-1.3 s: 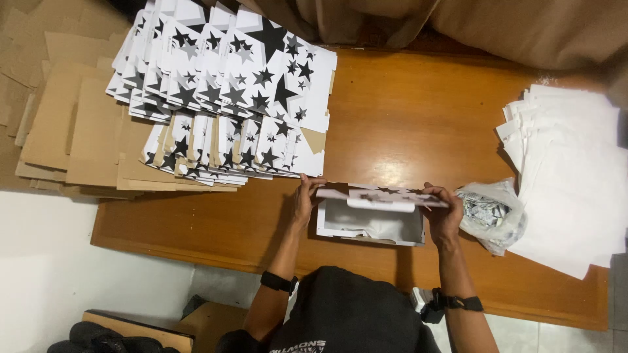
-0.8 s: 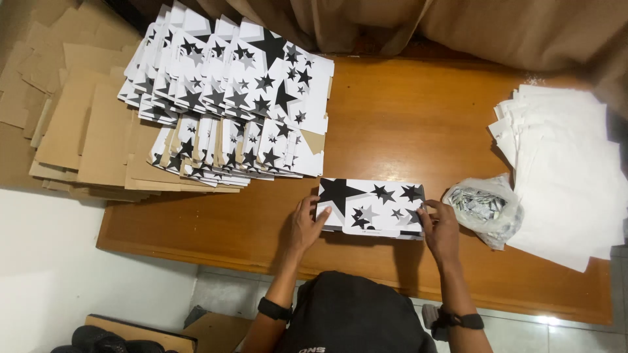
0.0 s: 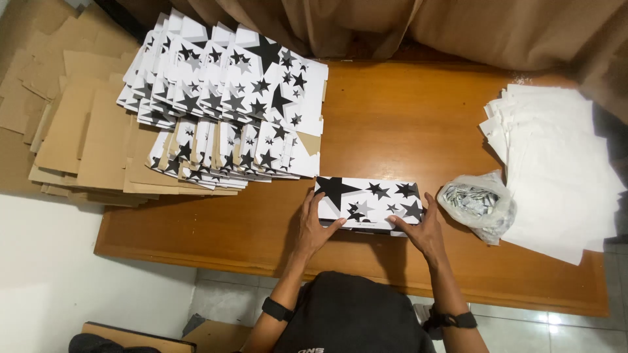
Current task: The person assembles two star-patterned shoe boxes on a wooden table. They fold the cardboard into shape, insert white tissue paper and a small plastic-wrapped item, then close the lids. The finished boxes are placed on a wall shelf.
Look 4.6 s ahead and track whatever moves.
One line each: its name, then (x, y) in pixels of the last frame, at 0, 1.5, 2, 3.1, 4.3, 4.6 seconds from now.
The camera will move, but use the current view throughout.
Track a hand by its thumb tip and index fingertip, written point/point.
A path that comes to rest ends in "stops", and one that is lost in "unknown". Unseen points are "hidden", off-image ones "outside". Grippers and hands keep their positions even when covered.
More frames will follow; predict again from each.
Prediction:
star-patterned shoe box: (368, 205) (366, 204) (367, 203) (370, 207) (351, 199) (352, 199)
left hand: (344, 220)/(321, 193) (343, 228)/(344, 212) (345, 227)/(346, 216) (356, 233)/(358, 226) (399, 250)/(375, 230) (379, 249)/(352, 240)
right hand: (390, 218)/(429, 195) (384, 236)/(406, 201) (376, 237)/(372, 217) (369, 230)/(368, 225) (405, 205)/(400, 180) (401, 223)/(394, 194)

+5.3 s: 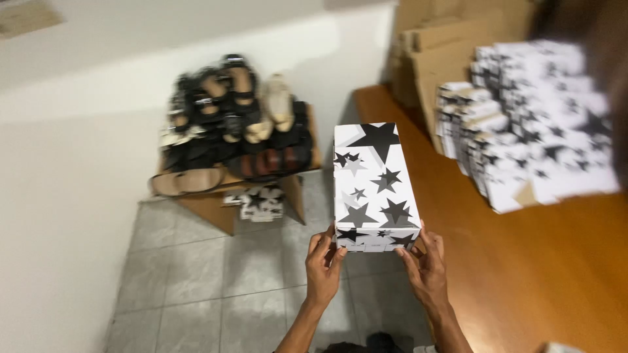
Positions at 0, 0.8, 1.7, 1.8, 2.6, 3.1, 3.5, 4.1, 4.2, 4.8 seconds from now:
star-patterned shoe box: (375, 186) (11, 167) outside outside outside outside outside outside outside outside
left hand: (347, 248)/(337, 225) (13, 252)/outside outside outside outside outside outside outside outside outside
right hand: (400, 251)/(416, 223) (96, 216)/(91, 184) outside outside outside outside outside outside outside outside

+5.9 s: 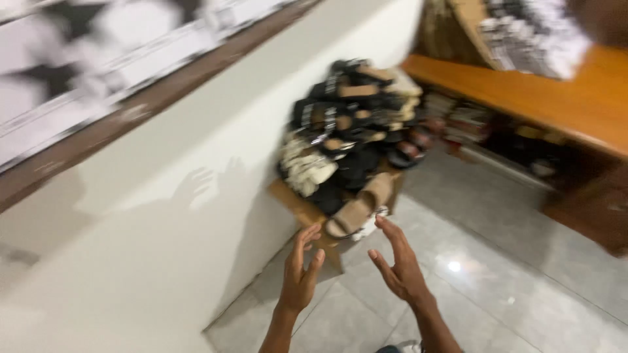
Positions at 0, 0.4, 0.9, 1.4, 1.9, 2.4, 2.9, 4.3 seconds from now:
star-patterned shoe box: hidden hidden (520, 61) (520, 61) (520, 61) (520, 61) (500, 71) (564, 19)
left hand: (321, 251)/(314, 225) (463, 251)/(454, 224) (527, 188)/(517, 174) (525, 117)/(519, 109) (542, 79)/(531, 78) (520, 75)/(510, 76) (485, 96)/(478, 96) (560, 71)/(556, 43)
right hand: (371, 250)/(378, 218) (487, 277)/(502, 253) (545, 220)/(563, 205) (549, 150)/(564, 138) (554, 97)/(562, 87) (540, 76)/(545, 69) (505, 79)/(508, 74) (590, 28)/(595, 21)

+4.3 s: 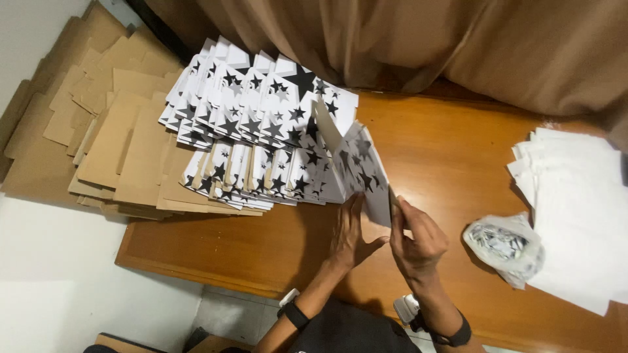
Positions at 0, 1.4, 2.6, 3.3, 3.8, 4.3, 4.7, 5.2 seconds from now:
star-patterned shoe box: (353, 165) (408, 239) (418, 214) (407, 212) (405, 215) (405, 222) (399, 227) (402, 226)
left hand: (387, 239)/(362, 193) (363, 238)/(363, 224) (386, 230)/(380, 202) (382, 246)/(395, 220) (378, 251)/(389, 229) (373, 189)/(355, 169) (351, 193)/(347, 192) (341, 219)/(336, 223)
right hand: (397, 206)/(400, 197) (452, 245)/(451, 243) (413, 230)/(433, 203) (411, 225)/(426, 199) (398, 225)/(418, 199) (409, 238)/(426, 194) (423, 237)/(445, 207) (475, 222)/(471, 217)

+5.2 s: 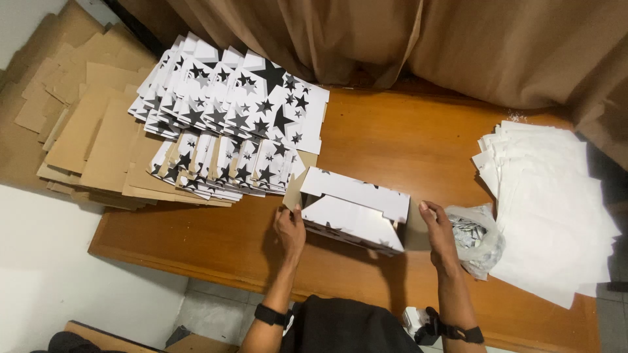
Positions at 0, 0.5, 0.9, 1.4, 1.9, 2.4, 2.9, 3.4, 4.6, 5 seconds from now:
star-patterned shoe box: (354, 212) (358, 216) (362, 217) (360, 225) (360, 228) (359, 230) (359, 230) (358, 227) (372, 198) (366, 218)
left hand: (297, 206)/(295, 211) (316, 223)/(305, 204) (323, 229)/(321, 204) (323, 233)/(327, 211) (325, 238)/(329, 216) (324, 253)/(336, 232) (338, 248)/(335, 224) (338, 236)/(307, 214) (321, 225)/(310, 216) (311, 243)/(309, 239)
right hand: (423, 207)/(424, 204) (377, 246)/(392, 209) (387, 248)/(390, 210) (394, 252)/(387, 222) (388, 259)/(387, 224) (386, 262)/(386, 229) (386, 249)/(386, 230) (384, 245)/(406, 225) (412, 232)/(421, 221) (413, 246)/(417, 236)

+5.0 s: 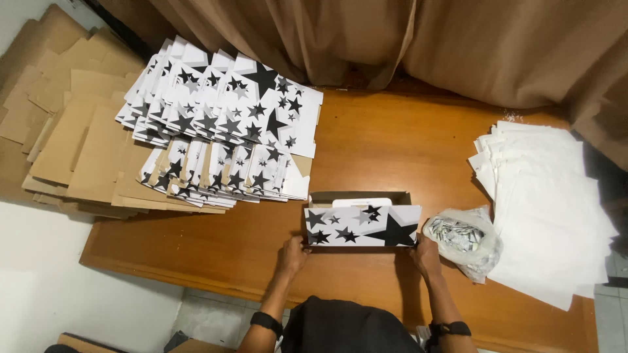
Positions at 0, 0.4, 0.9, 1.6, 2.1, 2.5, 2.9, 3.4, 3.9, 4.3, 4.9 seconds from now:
left hand: (307, 247)/(304, 243) (300, 198)/(302, 186) (307, 225)/(306, 237) (343, 249)/(340, 235) (316, 228)/(304, 222) (314, 233)/(307, 208) (329, 220)/(317, 198) (329, 245)/(313, 214) (325, 243)/(314, 219) (329, 242)/(320, 217) (425, 270)/(423, 243)
right hand: (408, 249)/(413, 239) (399, 268)/(396, 267) (396, 251)/(407, 213) (406, 231)/(414, 223) (422, 230)/(411, 221) (414, 232)/(415, 213) (404, 233)/(411, 204) (402, 238)/(408, 219) (388, 244)/(410, 223) (397, 251)/(418, 227) (468, 297)/(492, 286)

